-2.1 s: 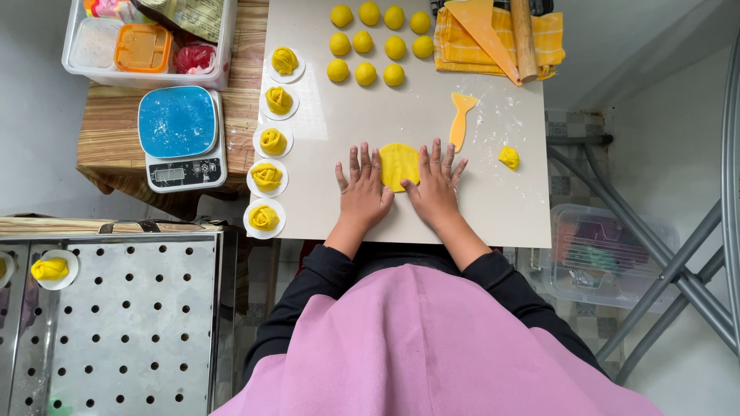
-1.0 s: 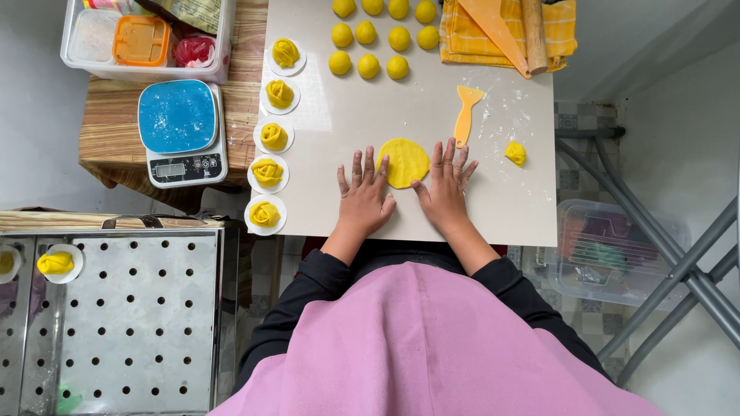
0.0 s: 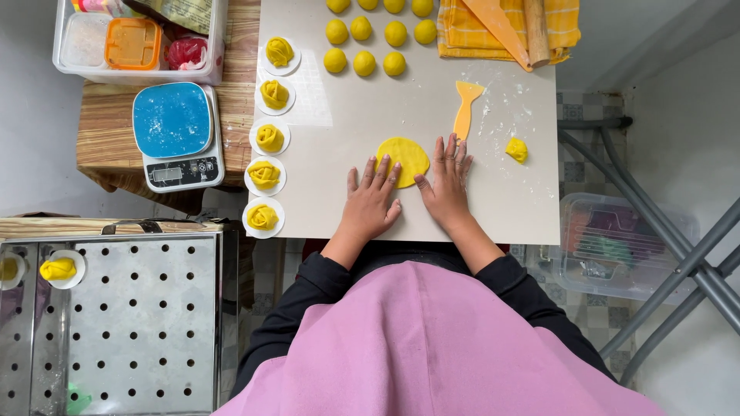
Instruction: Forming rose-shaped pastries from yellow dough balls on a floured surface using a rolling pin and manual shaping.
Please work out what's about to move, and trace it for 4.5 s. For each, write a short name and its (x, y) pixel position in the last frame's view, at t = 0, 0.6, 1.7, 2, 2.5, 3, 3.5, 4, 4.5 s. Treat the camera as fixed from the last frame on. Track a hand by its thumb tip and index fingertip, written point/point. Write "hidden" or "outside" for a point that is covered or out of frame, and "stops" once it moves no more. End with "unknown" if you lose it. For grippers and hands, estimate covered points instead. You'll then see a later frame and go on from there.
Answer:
left hand: (395, 205)/(399, 167) (395, 191)/(378, 153) (340, 178)/(324, 150) stops
right hand: (415, 173)/(440, 138) (452, 130)/(490, 109) (381, 215)/(388, 163) (360, 163)/(365, 121) (400, 122)/(389, 108) (370, 196)/(377, 157) (361, 154)/(381, 114) (363, 201)/(361, 165) (442, 127)/(480, 101)

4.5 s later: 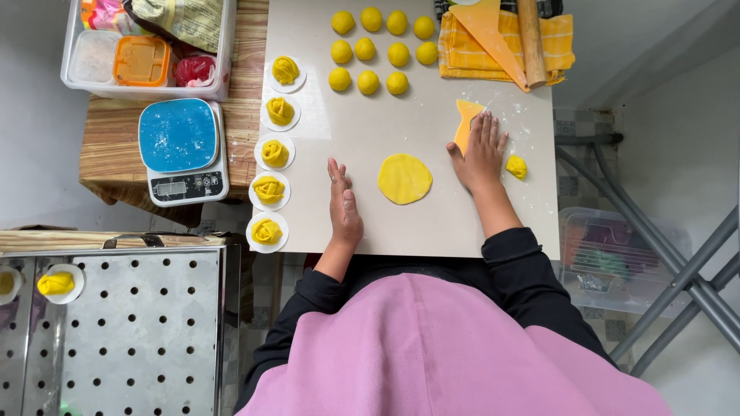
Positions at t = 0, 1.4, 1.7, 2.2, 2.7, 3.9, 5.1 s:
left hand: (347, 191)/(332, 162) (381, 161)/(359, 132) (373, 161)/(356, 124) (400, 145)/(369, 125) (447, 199)/(432, 159) (404, 173)/(405, 150) (392, 150)/(387, 145)
right hand: (444, 143)/(480, 118) (385, 200)/(392, 166) (381, 158)/(396, 129) (391, 219)/(380, 201) (451, 187)/(448, 169) (407, 168)/(410, 164) (421, 140)/(420, 142)

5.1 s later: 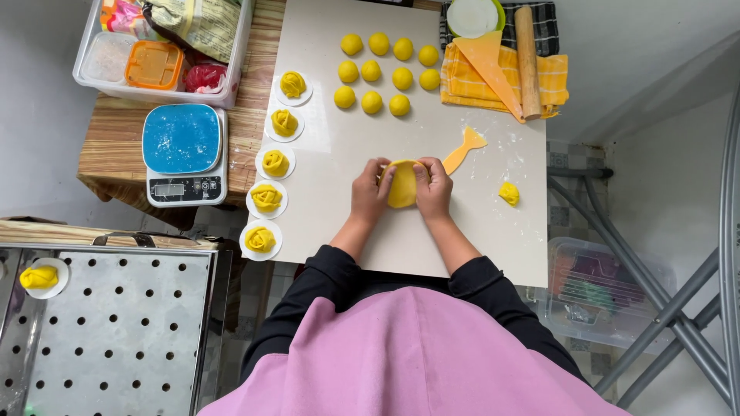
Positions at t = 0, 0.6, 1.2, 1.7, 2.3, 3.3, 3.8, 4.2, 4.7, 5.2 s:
left hand: (391, 170)/(387, 164) (369, 167)/(367, 151) (359, 168)/(361, 151) (355, 169)/(361, 152) stops
right hand: (419, 163)/(418, 164) (377, 189)/(384, 154) (377, 212)/(385, 179) (372, 162)/(392, 134) (364, 170)/(377, 138) (382, 189)/(397, 158) (359, 161)/(380, 130) (367, 191)/(372, 159) (400, 191)/(393, 183) (435, 120)/(402, 113)

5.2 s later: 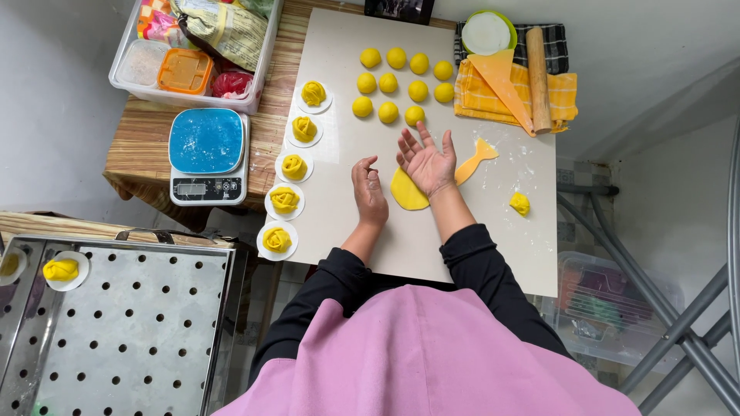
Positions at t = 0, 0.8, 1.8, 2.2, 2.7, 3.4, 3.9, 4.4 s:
small orange plastic scraper with handle: (474, 161) (474, 161) (474, 161) (480, 157) (474, 144) stops
left hand: (368, 174)/(375, 158) (424, 200)/(415, 171) (433, 205)/(410, 170) (424, 204)/(398, 168) (420, 207)/(395, 171) (398, 186)/(381, 162) (393, 183)/(378, 160) (391, 184)/(379, 160)
right hand: (450, 131)/(418, 123) (420, 208)/(418, 193) (445, 200)/(449, 183) (451, 170)/(489, 156) (443, 176)/(479, 155) (393, 192)/(407, 159) (388, 195)/(390, 162) (394, 202)/(409, 173)

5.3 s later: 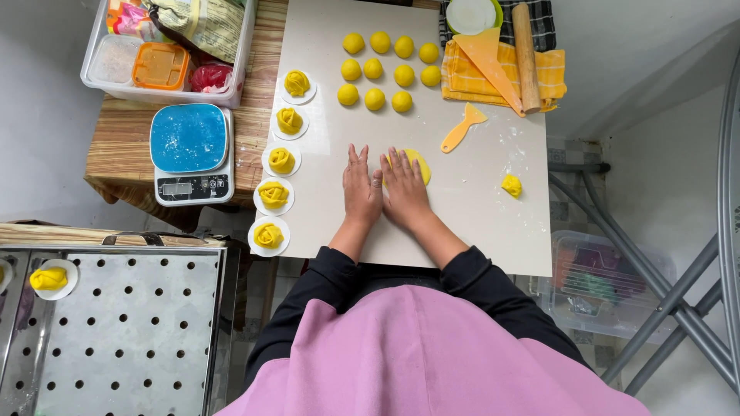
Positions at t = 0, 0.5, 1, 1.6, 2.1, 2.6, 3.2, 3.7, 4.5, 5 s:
left hand: (379, 172)/(366, 147) (377, 171)/(368, 147) (376, 172)/(365, 148) (381, 174)/(371, 150) (432, 212)/(419, 172) (438, 190)/(417, 151) (436, 191)/(414, 152) (432, 194)/(408, 158) (418, 217)/(406, 183) (404, 218)/(401, 186)
right hand: (377, 191)/(382, 158) (382, 190)/(392, 158) (368, 158)/(390, 129) (378, 210)/(375, 177) (444, 188)/(439, 178) (441, 182)/(437, 176) (437, 185)/(435, 180) (436, 186)/(434, 181) (430, 189)/(430, 176) (402, 206)/(401, 180)

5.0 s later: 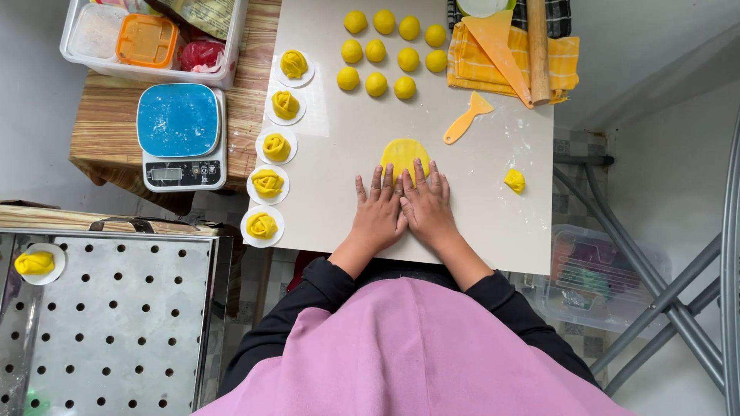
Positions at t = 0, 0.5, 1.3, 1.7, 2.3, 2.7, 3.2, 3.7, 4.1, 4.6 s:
left hand: (403, 212)/(401, 178) (403, 211)/(399, 175) (400, 207)/(393, 171) (399, 206)/(391, 169) (397, 204)/(386, 167) (398, 202)/(383, 167) (402, 198)/(384, 163) (408, 190)/(385, 155) (413, 184)/(390, 143) (417, 181)/(396, 140)
right hand: (402, 200)/(402, 172) (401, 197)/(404, 172) (401, 195)/(404, 170) (402, 194)/(407, 169) (406, 191)/(415, 167) (407, 189)/(418, 165) (408, 186)/(427, 160) (410, 180)/(427, 155) (405, 174)/(425, 144) (399, 169)/(417, 140)

